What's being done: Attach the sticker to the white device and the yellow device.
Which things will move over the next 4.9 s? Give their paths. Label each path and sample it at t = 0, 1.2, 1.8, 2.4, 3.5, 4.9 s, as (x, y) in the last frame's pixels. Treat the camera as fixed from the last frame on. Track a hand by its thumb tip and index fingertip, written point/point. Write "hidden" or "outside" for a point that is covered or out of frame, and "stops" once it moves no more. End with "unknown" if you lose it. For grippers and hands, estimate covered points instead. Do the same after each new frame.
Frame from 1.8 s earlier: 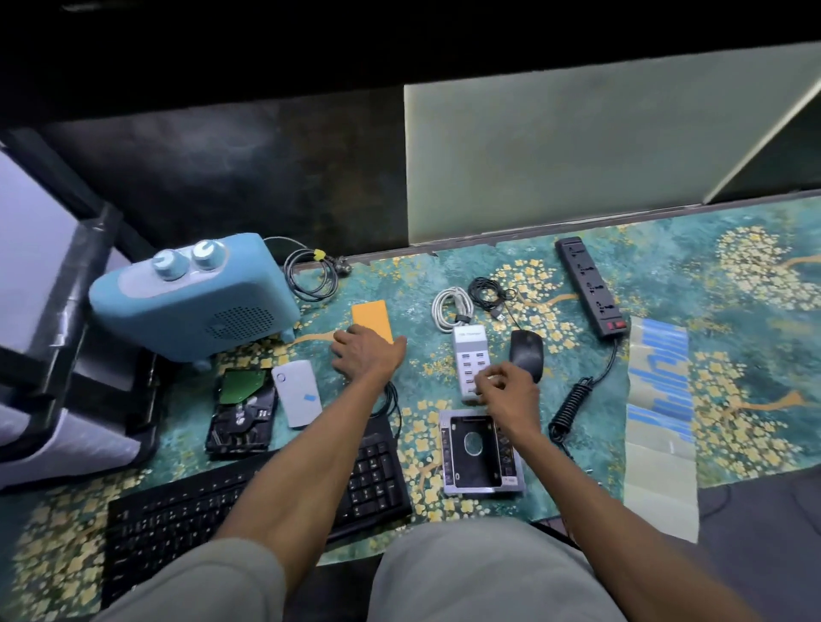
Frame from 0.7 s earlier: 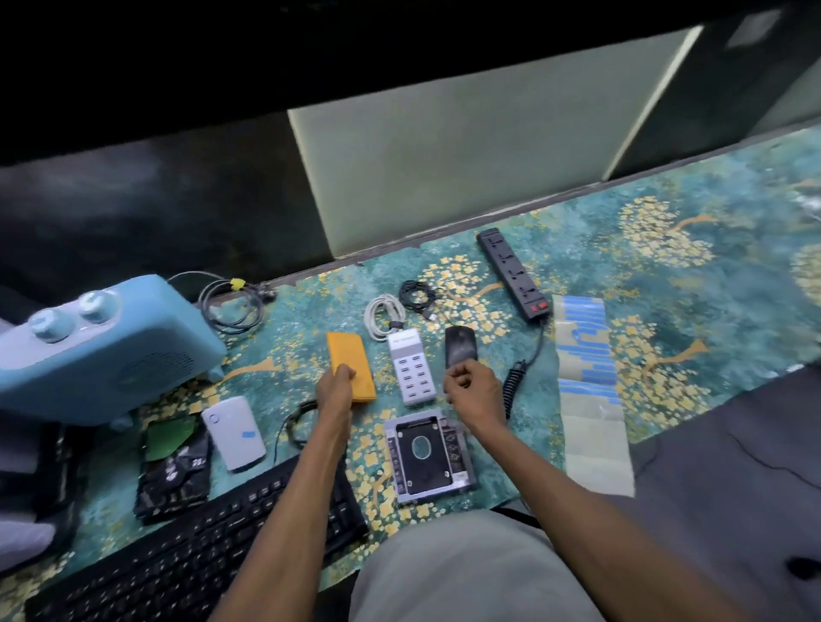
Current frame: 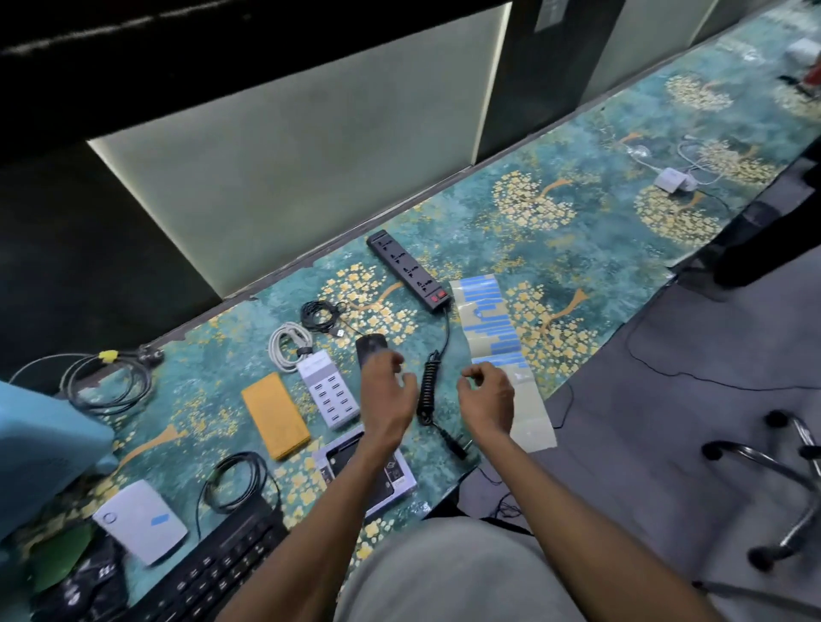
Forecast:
yellow power bank: (276, 415) (276, 415) (276, 415) (276, 415) (260, 403) (271, 416)
backing sheet of blue stickers: (502, 355) (494, 354) (486, 324) (482, 345) (482, 345) (496, 340)
left hand: (407, 372)/(403, 369) (494, 389)/(478, 353) (477, 371)/(466, 353) (233, 458)/(233, 453) (192, 404)/(247, 399) (475, 376)/(471, 373)
right hand: (464, 379)/(465, 377) (509, 367)/(514, 365) (474, 346)/(470, 346) (275, 409)/(280, 412) (254, 423)/(264, 423) (478, 381)/(480, 358)

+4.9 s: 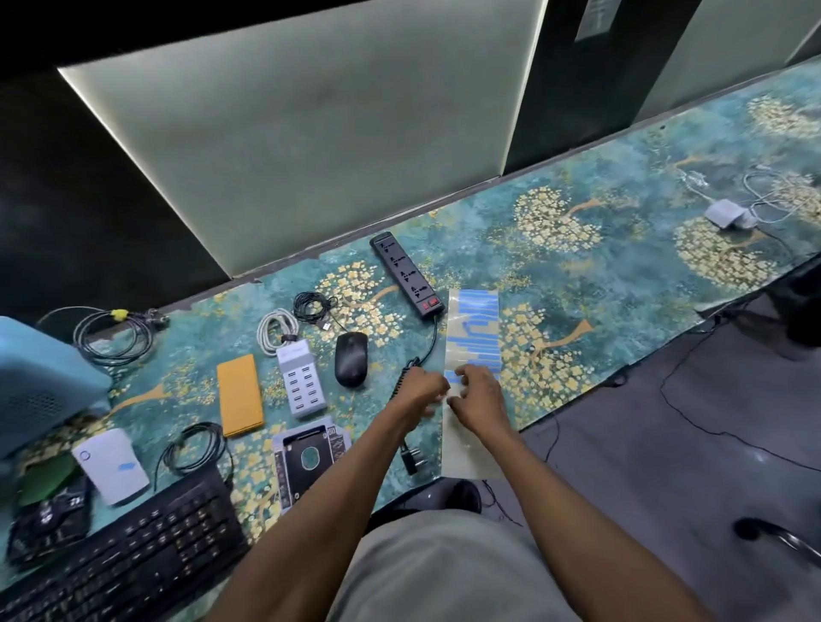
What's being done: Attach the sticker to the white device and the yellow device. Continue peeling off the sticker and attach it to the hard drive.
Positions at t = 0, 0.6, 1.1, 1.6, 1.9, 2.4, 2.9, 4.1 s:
backing sheet of blue stickers: (472, 359) (510, 354) (506, 349) (502, 367) (484, 370) (480, 376) (476, 378) (458, 338)
left hand: (444, 393)/(440, 389) (457, 381)/(459, 381) (468, 379)/(473, 370) (496, 359)/(489, 360) (479, 350)/(472, 356) (474, 340)/(475, 349) (469, 345)/(469, 355) (401, 350)/(388, 346)
right hand: (448, 398)/(457, 375) (487, 390)/(523, 368) (486, 384)/(543, 365) (486, 379)/(529, 354) (481, 363)/(496, 359) (482, 349)/(486, 353) (485, 354)/(484, 358) (459, 351)/(462, 356)

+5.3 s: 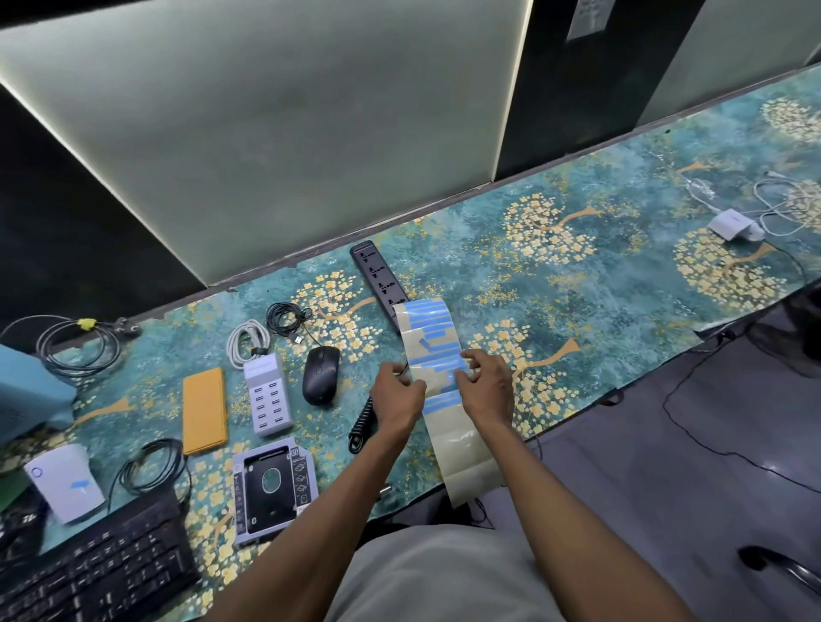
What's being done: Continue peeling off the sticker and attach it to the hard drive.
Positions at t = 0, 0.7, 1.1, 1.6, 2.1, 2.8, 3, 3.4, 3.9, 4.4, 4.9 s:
backing sheet of blue stickers: (441, 394) (443, 387) (443, 392) (439, 393) (439, 393) (439, 393) (439, 393) (444, 402) (437, 394) (419, 396) (419, 396)
small blue sticker: hidden hidden hidden (346, 374) (302, 401) (345, 398) (363, 403) (402, 412) (450, 425) (441, 442) (441, 442)
left hand: (418, 385)/(406, 374) (432, 399)/(439, 381) (429, 397)/(432, 380) (338, 384)/(338, 386) (289, 410)/(287, 415) (284, 409)/(284, 417) (340, 405)/(338, 418) (393, 426)/(389, 436) (370, 414)/(369, 426) (225, 427)/(225, 433) (48, 515)/(48, 512)
right hand: (459, 370)/(463, 356) (467, 365)/(467, 369) (463, 355)/(461, 356) (347, 383)/(352, 379) (300, 407)/(298, 405) (342, 403)/(341, 404) (421, 411)/(413, 416) (438, 436)/(455, 443) (439, 430)/(446, 428) (226, 432)/(227, 427) (75, 501)/(79, 499)

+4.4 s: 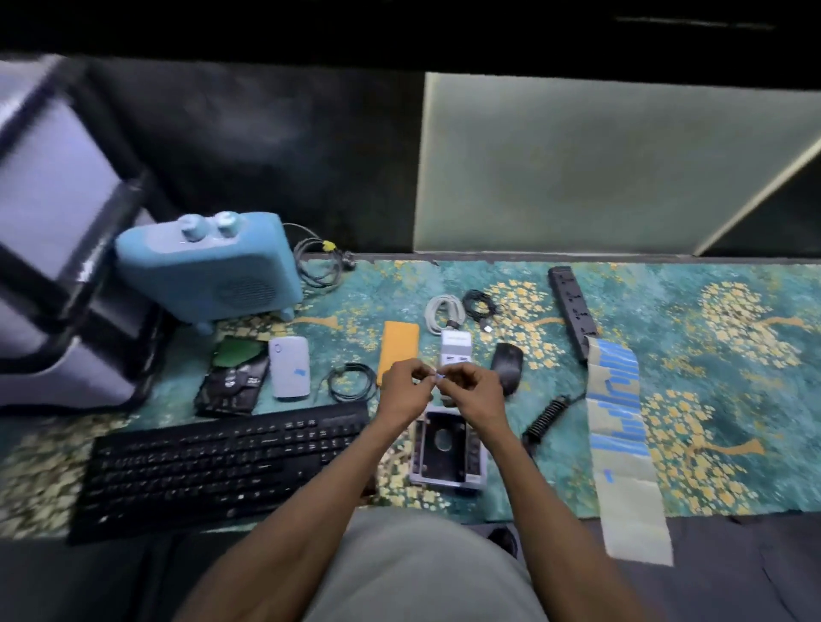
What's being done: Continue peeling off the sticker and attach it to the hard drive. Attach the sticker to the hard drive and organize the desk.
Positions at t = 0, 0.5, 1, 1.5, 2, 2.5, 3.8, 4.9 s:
hard drive with green circuit board: (233, 376) (233, 376) (235, 362) (178, 362) (196, 362) (201, 366) (222, 363) (222, 381)
left hand: (437, 377)/(434, 383) (285, 386)/(286, 384) (252, 395)/(216, 357) (137, 373)/(195, 349) (162, 362)/(212, 352) (167, 365)/(217, 356) (239, 364)/(205, 354) (511, 406)/(504, 396)
right hand: (439, 382)/(440, 378) (308, 384)/(310, 384) (295, 386)/(296, 384) (189, 377)/(197, 368) (207, 373)/(229, 363) (215, 384)/(239, 378) (289, 367)/(287, 372) (564, 439)/(564, 441)

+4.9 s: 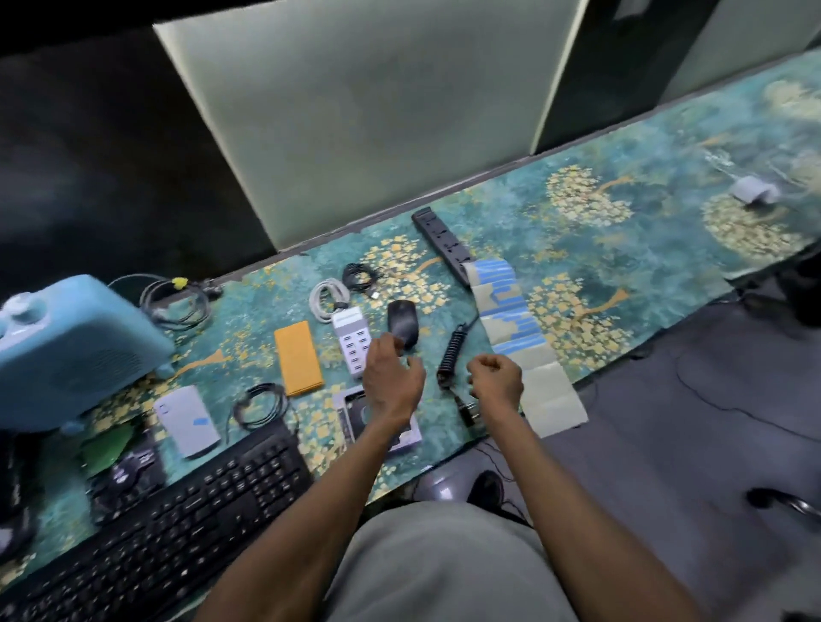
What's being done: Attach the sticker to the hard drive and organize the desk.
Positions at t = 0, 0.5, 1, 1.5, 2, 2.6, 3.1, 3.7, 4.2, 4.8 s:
hard drive with green circuit board: (123, 469) (123, 469) (123, 469) (123, 469) (123, 469) (123, 469) (123, 469) (125, 450) (58, 475) (52, 474)
small blue sticker: hidden hidden hidden hidden hidden hidden (80, 451) (18, 482) outside outside
left hand: (413, 356)/(403, 350) (505, 387)/(515, 358) (499, 380)/(502, 345) (456, 369)/(460, 361) (310, 393)/(312, 403) (192, 430)/(188, 434) (160, 431)/(156, 432) (159, 459)/(93, 446) outside/(58, 467) outside/(57, 457)
right hand: (471, 363)/(472, 364) (523, 380)/(521, 360) (529, 378)/(527, 373) (469, 358)/(475, 354) (317, 405)/(317, 383) (189, 432)/(194, 408) (171, 432)/(171, 423) (157, 446)/(165, 443) (80, 476)/(98, 453) (77, 493)/(107, 461)

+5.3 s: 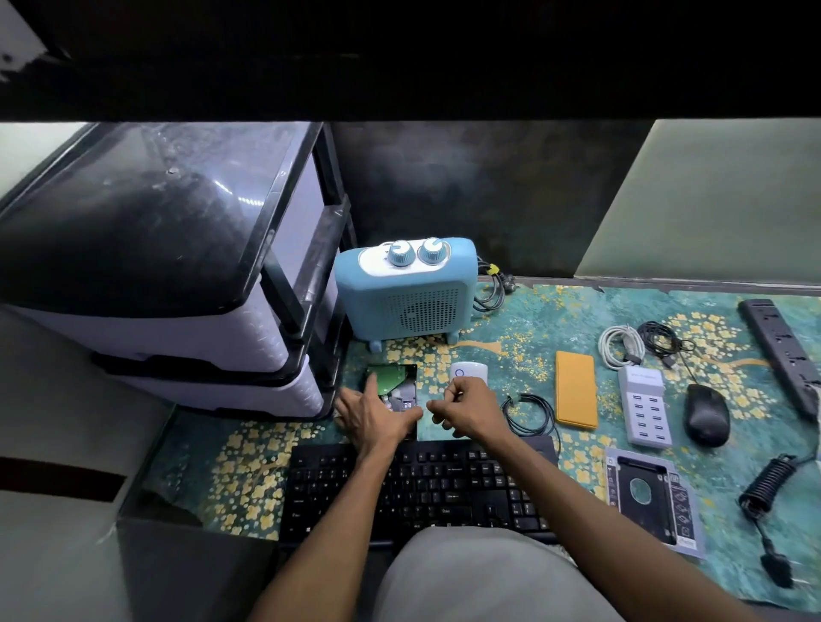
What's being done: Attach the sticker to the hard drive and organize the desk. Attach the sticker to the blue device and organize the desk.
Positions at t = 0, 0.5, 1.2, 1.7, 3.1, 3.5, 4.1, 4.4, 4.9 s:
left hand: (426, 407)/(372, 378) (473, 391)/(460, 381) (817, 505)/(813, 504) outside outside outside (814, 473)/(813, 467) (651, 420)/(658, 419) (443, 335)/(431, 299)
right hand: (433, 404)/(447, 407) (534, 410)/(551, 426) outside outside outside outside outside (713, 428)/(716, 428) (509, 361)/(507, 361)

